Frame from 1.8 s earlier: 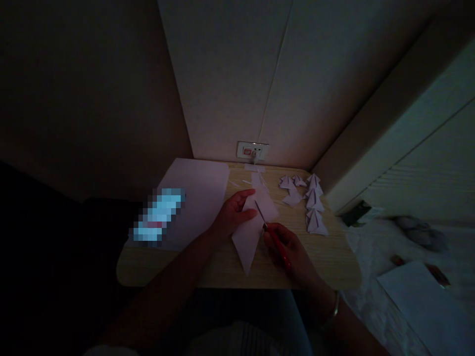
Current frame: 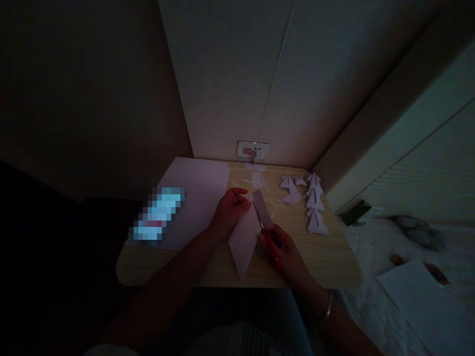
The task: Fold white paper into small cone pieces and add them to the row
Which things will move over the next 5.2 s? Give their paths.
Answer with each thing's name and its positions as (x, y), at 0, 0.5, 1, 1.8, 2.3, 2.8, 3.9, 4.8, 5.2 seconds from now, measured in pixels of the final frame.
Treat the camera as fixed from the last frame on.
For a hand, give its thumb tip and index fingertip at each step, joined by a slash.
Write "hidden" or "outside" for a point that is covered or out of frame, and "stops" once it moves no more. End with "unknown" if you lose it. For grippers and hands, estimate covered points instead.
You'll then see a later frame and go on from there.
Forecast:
folded white paper: (243, 238) (243, 239) (242, 241) (242, 241) (225, 222) (221, 222) (246, 200) (248, 202) (247, 205)
red-handled scissors: (269, 240) (267, 237) (267, 238) (267, 237) (261, 190) (250, 184) (263, 181) stops
white paper offcut strip: (263, 210) (265, 212) (266, 212) (267, 212) (259, 178) (255, 170) stops
left hand: (253, 204)/(248, 194) (255, 206)/(250, 196) (254, 207)/(250, 197) (255, 207)/(250, 197) (225, 186)/(226, 184) (219, 185)/(228, 180) (244, 194)/(243, 186) (251, 201)/(245, 191) (243, 194)/(242, 196)
right hand: (258, 236)/(261, 234) (258, 235)/(258, 232) (257, 234)/(258, 230) (258, 230)/(258, 228) (257, 192)/(263, 181) (250, 184)/(252, 185) (254, 190)/(248, 195) (253, 192)/(250, 189) (251, 194)/(250, 197)

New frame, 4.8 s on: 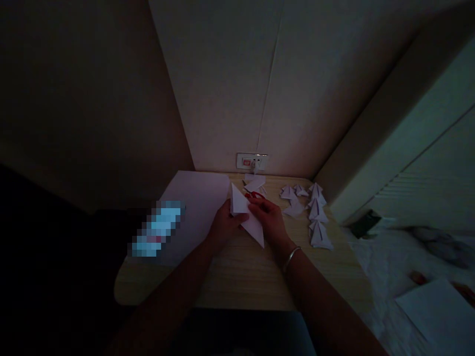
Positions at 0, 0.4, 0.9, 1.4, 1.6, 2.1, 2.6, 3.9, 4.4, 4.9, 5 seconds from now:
folded white paper: (246, 215) (246, 218) (248, 224) (243, 228) (245, 228) (243, 228) (247, 222) (253, 222) stops
left hand: (249, 214)/(244, 204) (242, 207)/(241, 209) (244, 210)/(242, 213) (243, 210)/(241, 207) (243, 210)/(242, 207) (243, 209)/(240, 207) (240, 208)/(238, 206) (246, 212)/(242, 205) (241, 208)/(239, 207) stops
right hand: (251, 205)/(249, 201) (249, 206)/(249, 210) (251, 207)/(251, 207) (248, 212)/(250, 209) (249, 212)/(251, 208) (249, 214)/(246, 216) (254, 203)/(251, 208) (254, 203)/(255, 207) stops

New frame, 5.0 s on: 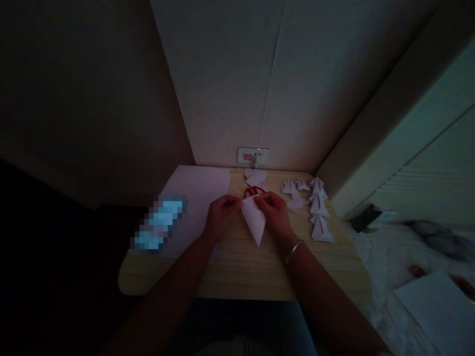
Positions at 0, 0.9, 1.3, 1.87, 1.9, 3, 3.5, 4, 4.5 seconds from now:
folded white paper: (255, 218) (249, 217) (244, 215) (245, 212) (246, 212) (246, 210) (252, 209) (238, 197) (244, 212)
left hand: (242, 202)/(240, 201) (241, 201)/(242, 198) (234, 197)/(234, 200) (237, 199)/(236, 201) (237, 199)/(236, 201) (238, 198)/(237, 195) (242, 201)/(241, 197) (231, 194)/(226, 193) (243, 204)/(238, 199)
right hand: (256, 198)/(258, 202) (247, 205)/(249, 204) (246, 206)/(247, 204) (249, 203)/(250, 202) (249, 204)/(250, 202) (250, 202)/(252, 206) (254, 201)/(256, 203) (258, 195)/(248, 199) (252, 200)/(255, 201)

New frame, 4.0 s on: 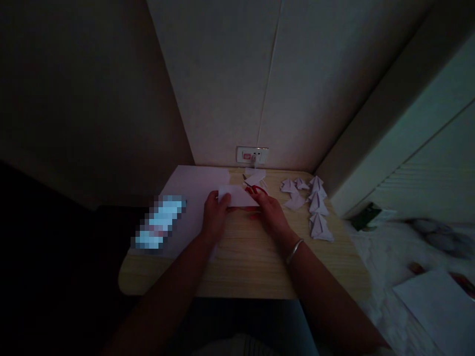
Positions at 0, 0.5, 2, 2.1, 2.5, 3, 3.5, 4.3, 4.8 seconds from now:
folded white paper: (237, 197) (243, 211) (237, 214) (236, 214) (237, 209) (237, 213) (239, 213) (237, 211) (243, 214)
left hand: (230, 194)/(226, 193) (242, 203)/(238, 199) (239, 200)/(235, 198) (239, 201)/(236, 198) (235, 198)/(233, 195) (237, 199)/(237, 196) (240, 199)/(238, 196) (237, 198)/(235, 198) (243, 204)/(241, 204)
right hand: (257, 194)/(248, 198) (252, 200)/(254, 200) (242, 217)/(241, 221) (241, 219)/(240, 222) (249, 201)/(245, 203) (245, 206)/(246, 207) (246, 206)/(247, 206) (243, 206)/(245, 208) (246, 203)/(247, 207)

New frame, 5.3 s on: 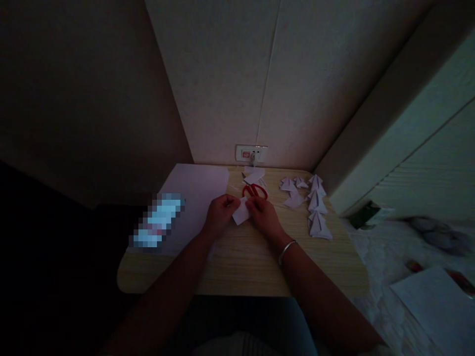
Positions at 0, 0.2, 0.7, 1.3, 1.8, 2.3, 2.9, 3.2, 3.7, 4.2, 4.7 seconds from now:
folded white paper: (241, 212) (240, 219) (243, 209) (245, 207) (244, 204) (253, 231) (251, 235) (250, 233) (255, 226) (251, 228) (255, 225)
left hand: (242, 201)/(240, 204) (243, 202)/(242, 205) (238, 200)/(237, 205) (241, 201)/(239, 207) (240, 201)/(240, 204) (250, 229)/(247, 230) (250, 231)/(245, 231) (247, 229)/(244, 230) (239, 224)/(241, 219) (249, 232)/(246, 230) (248, 229)/(246, 230)
right hand: (247, 202)/(247, 208) (240, 207)/(240, 212) (247, 199)/(246, 201) (246, 202)/(250, 208) (252, 203)/(249, 208) (261, 228)/(262, 230) (257, 233)/(259, 233) (260, 233)/(261, 234) (268, 230)/(264, 228) (257, 235)/(257, 226) (266, 233)/(265, 216)

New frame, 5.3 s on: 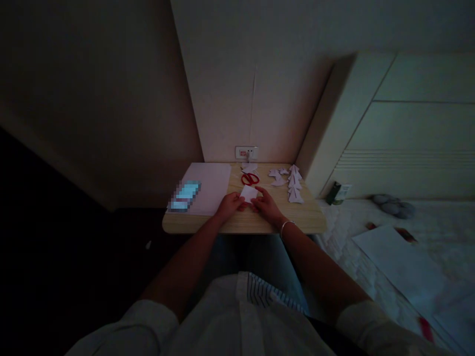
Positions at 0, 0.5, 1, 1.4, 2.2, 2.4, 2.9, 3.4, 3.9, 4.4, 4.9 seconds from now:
folded white paper: (249, 194) (248, 195) (247, 195) (250, 200) (248, 197) (250, 195) (250, 195) (247, 195) (246, 199) (249, 203) (251, 206)
left hand: (246, 198)/(243, 201) (245, 197)/(243, 200) (245, 197)/(243, 200) (246, 199)/(243, 201) (243, 198)/(243, 190) (243, 198)/(243, 190) (244, 199)/(244, 192) (239, 194)/(238, 189) (236, 193)/(235, 195) (241, 194)/(239, 194) (243, 201)/(242, 196)
right hand: (251, 200)/(254, 189) (254, 199)/(252, 190) (252, 202)/(253, 193) (253, 197)/(256, 199) (257, 196)/(256, 195) (247, 203)/(254, 192) (249, 203)/(254, 187) (253, 203)/(254, 189) (253, 201)/(251, 195) (255, 198)/(252, 198) (258, 197)/(257, 196)

